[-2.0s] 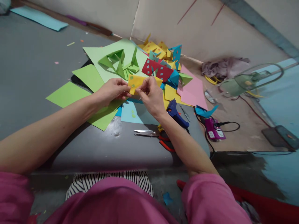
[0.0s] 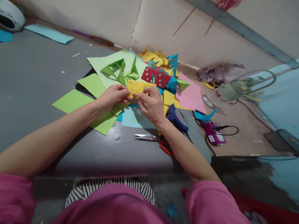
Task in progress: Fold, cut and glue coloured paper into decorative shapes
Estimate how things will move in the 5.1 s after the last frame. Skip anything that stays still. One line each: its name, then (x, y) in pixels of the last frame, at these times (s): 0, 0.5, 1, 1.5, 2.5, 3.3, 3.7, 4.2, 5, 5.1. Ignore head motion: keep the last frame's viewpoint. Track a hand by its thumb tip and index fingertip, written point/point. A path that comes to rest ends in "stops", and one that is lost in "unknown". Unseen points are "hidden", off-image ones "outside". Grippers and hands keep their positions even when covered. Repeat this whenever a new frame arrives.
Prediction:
yellow folded paper butterfly with green dots: (141, 88) (141, 89) (142, 89) (145, 86) (146, 89) (146, 91) (146, 92) (147, 92) (141, 92) (141, 89)
left hand: (131, 93)/(128, 91) (131, 93)/(129, 92) (132, 92)/(128, 91) (132, 90)/(129, 89) (132, 92)/(129, 91) (135, 96)/(131, 95) (136, 96)/(131, 96) (136, 96)/(132, 97) (133, 97)/(129, 90) (131, 96)/(128, 89)
right hand: (140, 97)/(132, 94) (138, 98)/(132, 97) (137, 97)/(135, 97) (139, 93)/(140, 95) (137, 99)/(139, 100) (138, 100)/(139, 102) (138, 100)/(139, 102) (138, 100)/(139, 101) (142, 97)/(145, 95) (141, 95)/(144, 95)

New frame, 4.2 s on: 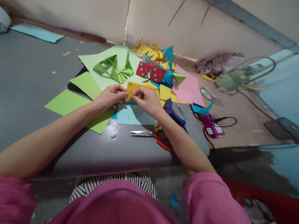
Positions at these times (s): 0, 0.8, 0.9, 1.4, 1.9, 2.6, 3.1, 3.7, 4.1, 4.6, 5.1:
yellow folded paper butterfly with green dots: (141, 88) (135, 88) (135, 85) (135, 88) (134, 78) (132, 87) (132, 87) (131, 86) (133, 87) stops
dark blue hot glue gun: (171, 111) (171, 111) (171, 111) (171, 111) (171, 111) (171, 111) (171, 111) (169, 110) (180, 98) (143, 96) (141, 97)
left hand: (130, 93)/(126, 93) (127, 93)/(122, 87) (125, 92)/(121, 85) (128, 94)/(125, 92) (127, 87)/(123, 87) (113, 86)/(114, 79) (109, 84)/(111, 82) (118, 90)/(114, 90) (119, 91)/(118, 88) (121, 89)/(119, 89) (122, 89)/(120, 89)
right hand: (133, 97)/(134, 98) (136, 93)/(139, 91) (135, 91)/(138, 90) (161, 99)/(162, 102) (140, 96)/(140, 97) (164, 104)/(161, 105) (166, 109)/(163, 110) (170, 116)/(169, 108) (174, 102)/(169, 101) (135, 102)/(137, 106) (135, 102)/(137, 105)

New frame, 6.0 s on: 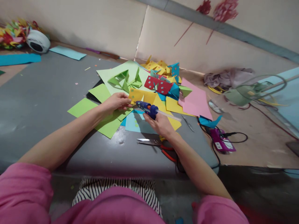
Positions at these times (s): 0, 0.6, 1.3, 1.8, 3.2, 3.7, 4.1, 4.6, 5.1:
dark blue hot glue gun: (149, 110) (149, 109) (179, 121) stops
right hand: (143, 113)/(147, 119) (142, 113)/(145, 118) (176, 127)/(179, 124) (134, 121)/(132, 120) (136, 102)/(136, 102) (136, 101)/(135, 101) (137, 101)/(136, 99) (139, 101)/(135, 100) (146, 95)/(141, 92)

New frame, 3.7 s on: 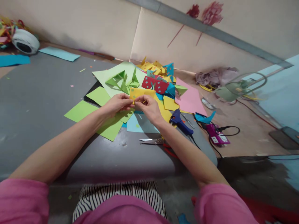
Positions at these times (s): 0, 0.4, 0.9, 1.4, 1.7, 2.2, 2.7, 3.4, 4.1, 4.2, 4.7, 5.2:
yellow folded paper butterfly with green dots: (142, 94) (144, 94) (143, 95) (141, 93) (138, 93) (136, 96) (136, 96) (134, 96) (132, 100) stops
dark blue hot glue gun: (179, 121) (179, 121) (179, 121) (179, 121) (179, 121) (179, 121) (177, 119) (171, 96) (152, 101) stops
left hand: (134, 101)/(131, 100) (133, 101)/(131, 100) (134, 100)/(132, 100) (128, 97)/(125, 96) (129, 99)/(125, 94) (117, 96)/(115, 91) (122, 82)/(121, 83) (133, 90)/(132, 90) (131, 93)/(131, 95) (133, 93)/(131, 96) (131, 94)/(131, 97) (132, 87)/(134, 93)
right hand: (135, 102)/(135, 102) (137, 101)/(135, 99) (139, 102)/(134, 101) (146, 96)/(141, 92) (168, 103)/(161, 102) (187, 132)/(180, 127) (184, 132)/(177, 126) (176, 103)/(170, 105) (150, 103)/(146, 107) stops

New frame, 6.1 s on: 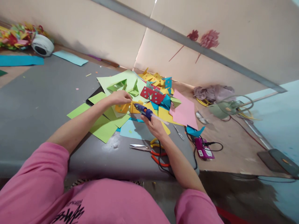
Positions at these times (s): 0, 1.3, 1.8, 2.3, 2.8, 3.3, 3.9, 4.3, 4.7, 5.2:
dark blue hot glue gun: (145, 111) (145, 112) (145, 112) (162, 114) (148, 112) (147, 113) (146, 114) (161, 121) (169, 132) (170, 134)
right hand: (141, 114)/(141, 116) (140, 114)/(141, 116) (140, 114)/(141, 116) (154, 117)/(160, 117) (141, 114)/(141, 114) (141, 115)/(142, 116) (140, 116)/(143, 118) (155, 125)/(159, 122) (168, 136)/(171, 131) (131, 132)/(130, 132)

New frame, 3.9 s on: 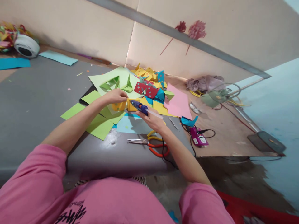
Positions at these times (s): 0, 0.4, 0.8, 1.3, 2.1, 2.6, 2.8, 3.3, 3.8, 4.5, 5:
dark blue hot glue gun: (141, 108) (156, 114) (165, 124) stops
right hand: (135, 110)/(138, 113) (151, 118)/(155, 115) (164, 128)/(167, 123) (128, 127)/(127, 128) (133, 104)/(134, 102) (134, 104)/(133, 104) (131, 102)/(131, 102) (130, 101)/(130, 101) (134, 103)/(128, 102) (133, 107)/(126, 102) (135, 104)/(131, 103)

